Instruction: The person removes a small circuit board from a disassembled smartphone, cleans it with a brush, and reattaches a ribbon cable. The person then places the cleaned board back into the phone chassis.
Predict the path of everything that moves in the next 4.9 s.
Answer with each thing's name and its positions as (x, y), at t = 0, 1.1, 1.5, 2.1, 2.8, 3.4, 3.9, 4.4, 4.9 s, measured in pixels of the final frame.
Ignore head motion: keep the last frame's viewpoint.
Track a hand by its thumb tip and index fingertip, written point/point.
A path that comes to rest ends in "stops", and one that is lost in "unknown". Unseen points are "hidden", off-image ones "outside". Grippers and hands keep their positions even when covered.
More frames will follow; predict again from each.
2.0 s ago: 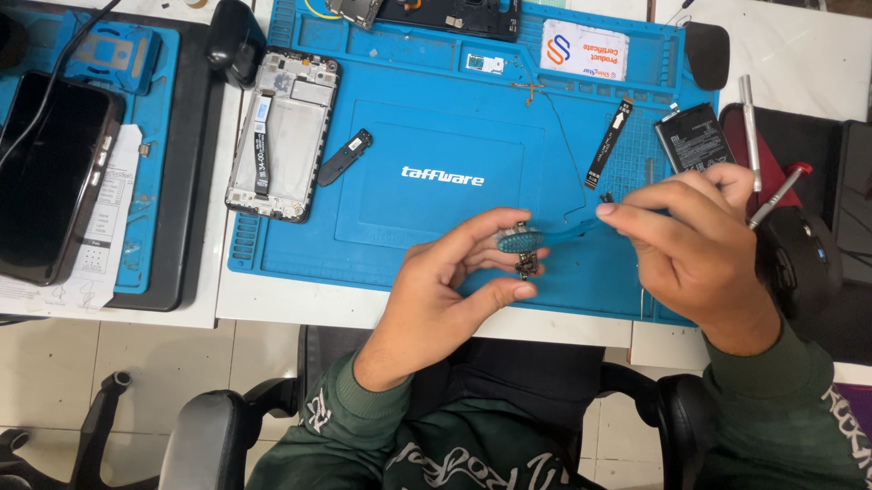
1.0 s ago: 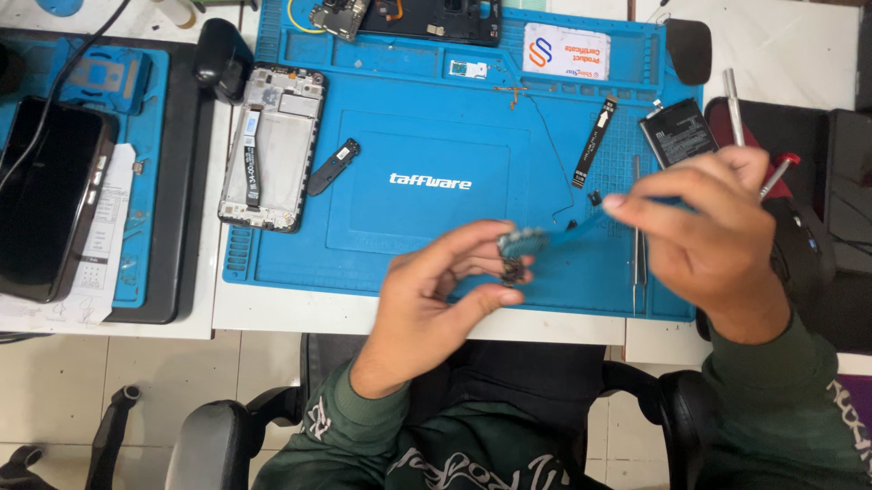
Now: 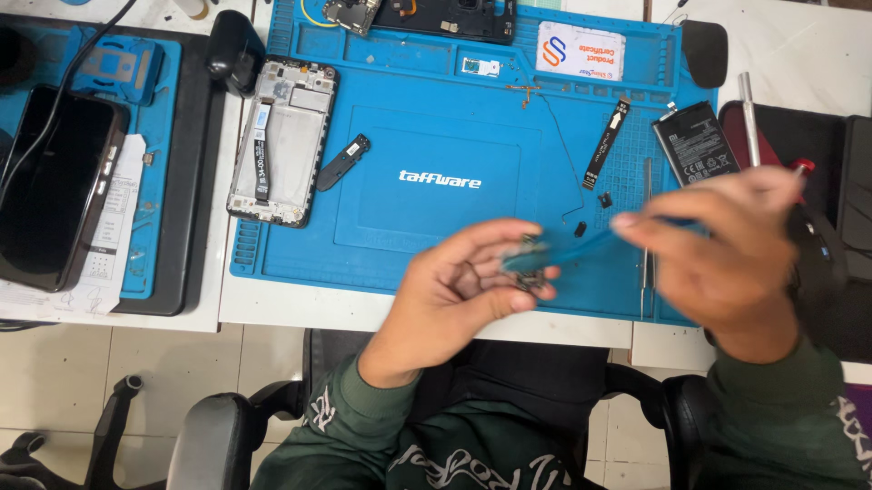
blue toothbrush: (620, 231) (654, 212) (629, 220) (674, 228) (715, 147) (739, 171) (763, 181) (763, 181) (747, 150)
small circuit board: (531, 264) (500, 256) (521, 260) (523, 271) (509, 267) (509, 163) (489, 170) hidden hidden
small square black rubber cap: (605, 200) (605, 200) (605, 200) (605, 200) (605, 200) (605, 200) (598, 197) (590, 194) (576, 184)
left hand: (524, 302)/(534, 231) (504, 294)/(500, 217) (527, 304)/(530, 228) (533, 314)/(524, 238) (513, 298)/(503, 230) (490, 198)/(495, 129) (482, 193)/(494, 114) (581, 205)/(591, 193) (567, 195)/(573, 188)
right hand: (669, 220)/(633, 225) (698, 196)/(667, 199) (663, 207)/(626, 211) (728, 201)/(686, 202) (752, 173)/(724, 161) (672, 168)/(688, 140) (606, 206)/(606, 194) (600, 210)/(610, 195) (732, 166)/(753, 143)

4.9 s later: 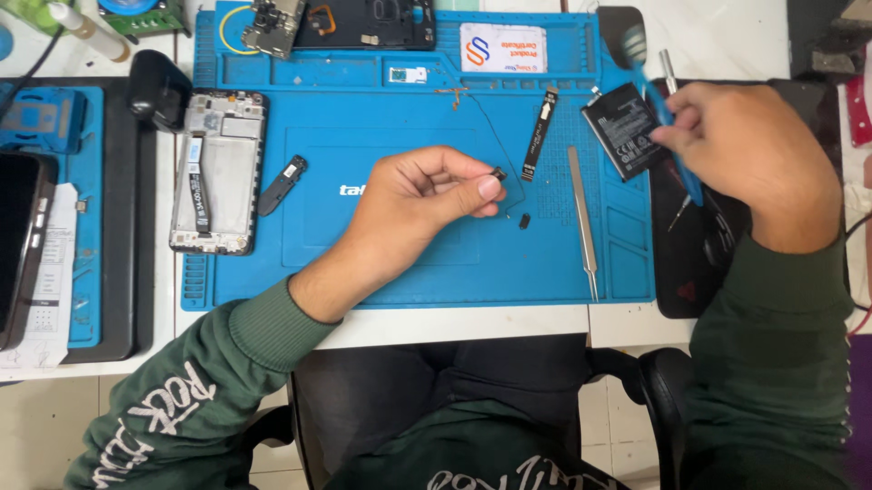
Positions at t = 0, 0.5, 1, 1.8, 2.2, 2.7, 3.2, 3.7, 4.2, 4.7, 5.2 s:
blue toothbrush: (665, 117) (609, 140) (600, 154) (610, 146) (582, 168) (649, 94) (622, 122) stops
small square black rubber cap: (499, 174) (501, 178) (496, 193) (509, 216) (509, 214) (471, 164) (495, 181) (497, 182) (494, 192) (490, 192) (486, 180)
left hand: (486, 187)/(494, 179) (489, 190)/(495, 187) (488, 200)/(485, 201) (496, 223)/(496, 223) (496, 223)/(500, 220) (454, 174)/(465, 171) (482, 193)/(487, 186) (473, 183)/(489, 180) (479, 189)/(491, 192) (474, 187)/(487, 187) (472, 177)/(483, 182)
right hand: (657, 134)/(673, 110) (634, 113)/(637, 137) (620, 135)/(628, 149) (611, 127)/(626, 147) (607, 139)/(628, 155) (659, 117)/(659, 104) (503, 220)/(494, 174) (497, 192)/(498, 167) (492, 194)/(493, 176) (483, 197)/(492, 181) (492, 190)/(497, 180)

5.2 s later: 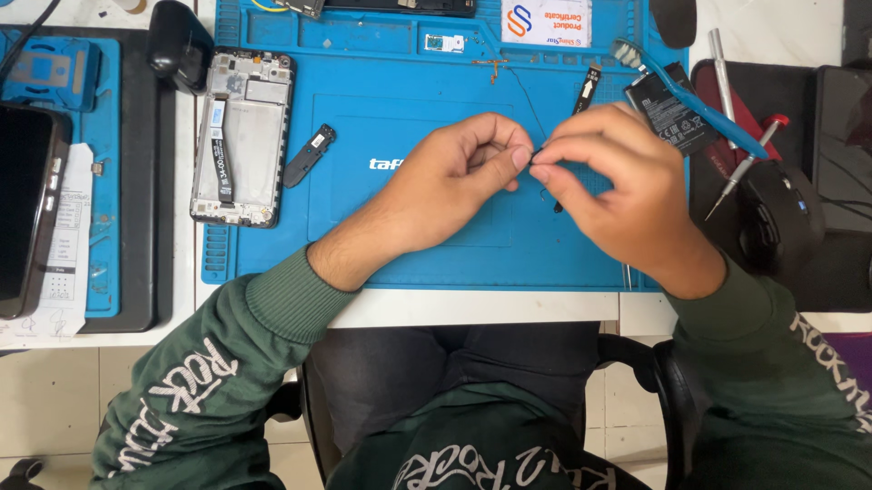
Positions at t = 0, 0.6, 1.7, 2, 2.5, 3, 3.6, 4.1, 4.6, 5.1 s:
small circuit board: hidden hidden hidden hidden hidden hidden hidden hidden (436, 159) (506, 173)
left hand: (523, 154)/(532, 160) (533, 164)/(538, 160) (533, 162)/(535, 164) (539, 180)/(538, 169) (534, 171)/(543, 163) (534, 179)/(536, 159) (526, 171)/(527, 142) (529, 173)/(529, 131) (429, 200)/(447, 128) (485, 179)/(517, 136)
right hand: (542, 171)/(550, 160) (550, 154)/(558, 147) (547, 163)/(558, 153) (554, 155)/(570, 147) (549, 162)/(568, 155) (558, 153)/(552, 143) (546, 156)/(564, 139) (533, 160)/(537, 141) (546, 150)/(542, 131) (554, 157)/(561, 121)

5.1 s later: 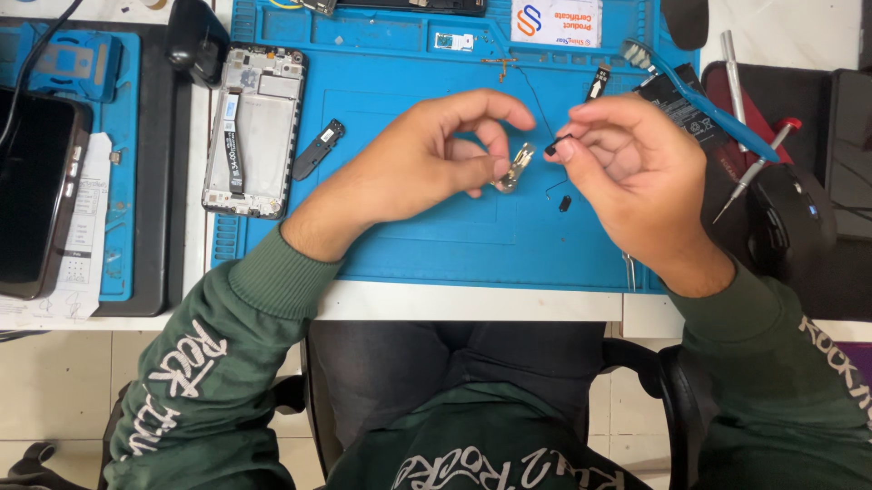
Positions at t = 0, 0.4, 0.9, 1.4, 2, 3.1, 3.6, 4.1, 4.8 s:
small circuit board: (516, 166) (526, 150) (528, 148) (532, 148) (542, 150) (552, 160) (522, 132) (523, 158) (539, 171)
small square black rubber cap: (556, 146) (550, 154) (544, 150) (542, 156) (557, 152) hidden hidden hidden hidden
small oblong black rubber cap: (564, 204) (564, 204) (564, 204) (564, 204) (564, 204) (564, 204) (564, 204) (560, 187) (554, 162)
left hand: (495, 171)/(529, 129) (511, 158)/(532, 110) (515, 160)/(531, 118) (520, 159)/(536, 122) (533, 162)/(526, 137) (533, 169)/(534, 149) (510, 122)/(507, 115) (520, 159)/(527, 139) (531, 184)/(542, 146)
right hand: (565, 150)/(573, 115) (565, 155)/(577, 115) (550, 158)/(563, 117) (555, 165)/(571, 120) (547, 175)/(579, 129) (556, 197)/(601, 139) (583, 215)/(570, 199) (582, 188)/(584, 173) (569, 168)/(595, 121)

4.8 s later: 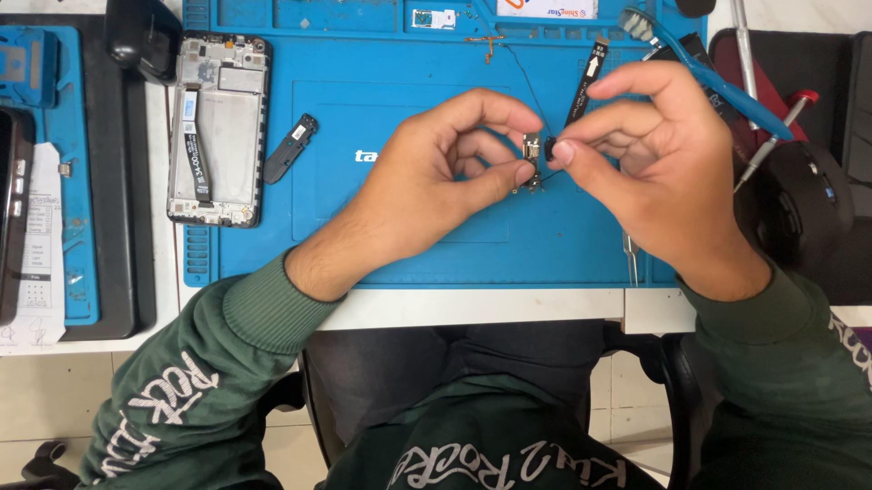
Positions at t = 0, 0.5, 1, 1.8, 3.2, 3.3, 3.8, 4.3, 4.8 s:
small circuit board: (531, 161) (533, 159) (530, 153) (538, 149) (544, 166) (547, 165) (547, 168) (558, 174) (547, 167)
small oblong black rubber cap: (549, 148) (547, 145) (539, 146) (544, 140) (556, 161) (558, 159) (557, 162) (566, 172) (547, 167)
left hand: (522, 175)/(535, 131) (525, 177)/(534, 137) (518, 169)/(531, 128) (530, 165)/(544, 122) (540, 183)/(541, 153) (536, 180)/(542, 150) (541, 186)/(542, 157) (542, 196)/(551, 170) (537, 188)/(540, 156)
right hand: (566, 153)/(596, 99) (563, 154)/(605, 108) (563, 145)/(599, 116) (565, 141)/(599, 91) (552, 161)/(572, 162) (551, 163)/(569, 165) (548, 173)/(570, 173) (548, 170)/(577, 165) (555, 182)/(568, 152)

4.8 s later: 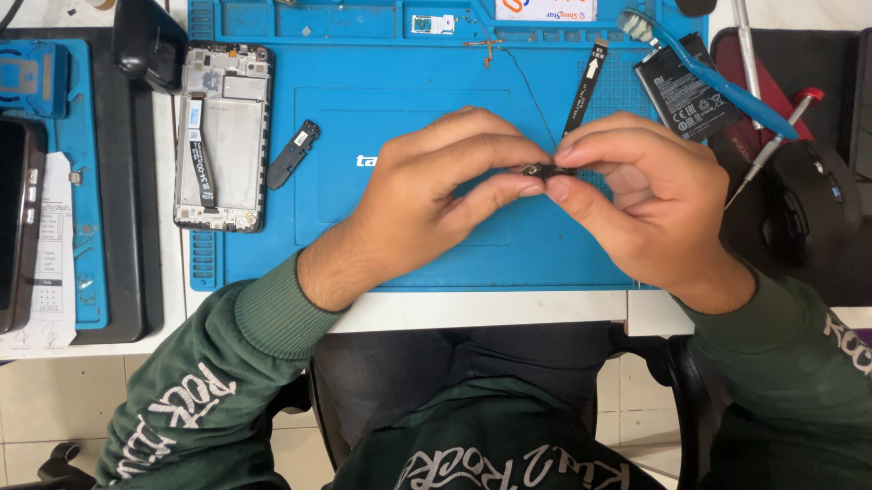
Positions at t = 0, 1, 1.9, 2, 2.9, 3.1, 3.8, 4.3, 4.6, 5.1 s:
small circuit board: (548, 171) (540, 170) (539, 187) (541, 190) (544, 174) (544, 170) (542, 156) (539, 146) stops
small oblong black rubber cap: (548, 171) (548, 164) (565, 148) (564, 149) (554, 159) (551, 162) hidden hidden hidden hidden
left hand: (538, 193)/(541, 161) (534, 184)/(532, 167) (531, 194)/(532, 189) (533, 192)/(538, 188) (529, 180)/(536, 178) (532, 182)/(536, 169) (521, 173)/(519, 154) (526, 162)/(533, 110) (520, 153)/(528, 120) (517, 169)/(526, 109)
right hand: (557, 186)/(569, 156) (560, 170)/(554, 161) (569, 148)/(565, 137) (562, 154)/(565, 142) (574, 172)/(562, 156) (560, 173)/(566, 154) (546, 181)/(567, 130) (551, 173)/(557, 124) (548, 165)/(548, 122) (557, 168)/(559, 129)

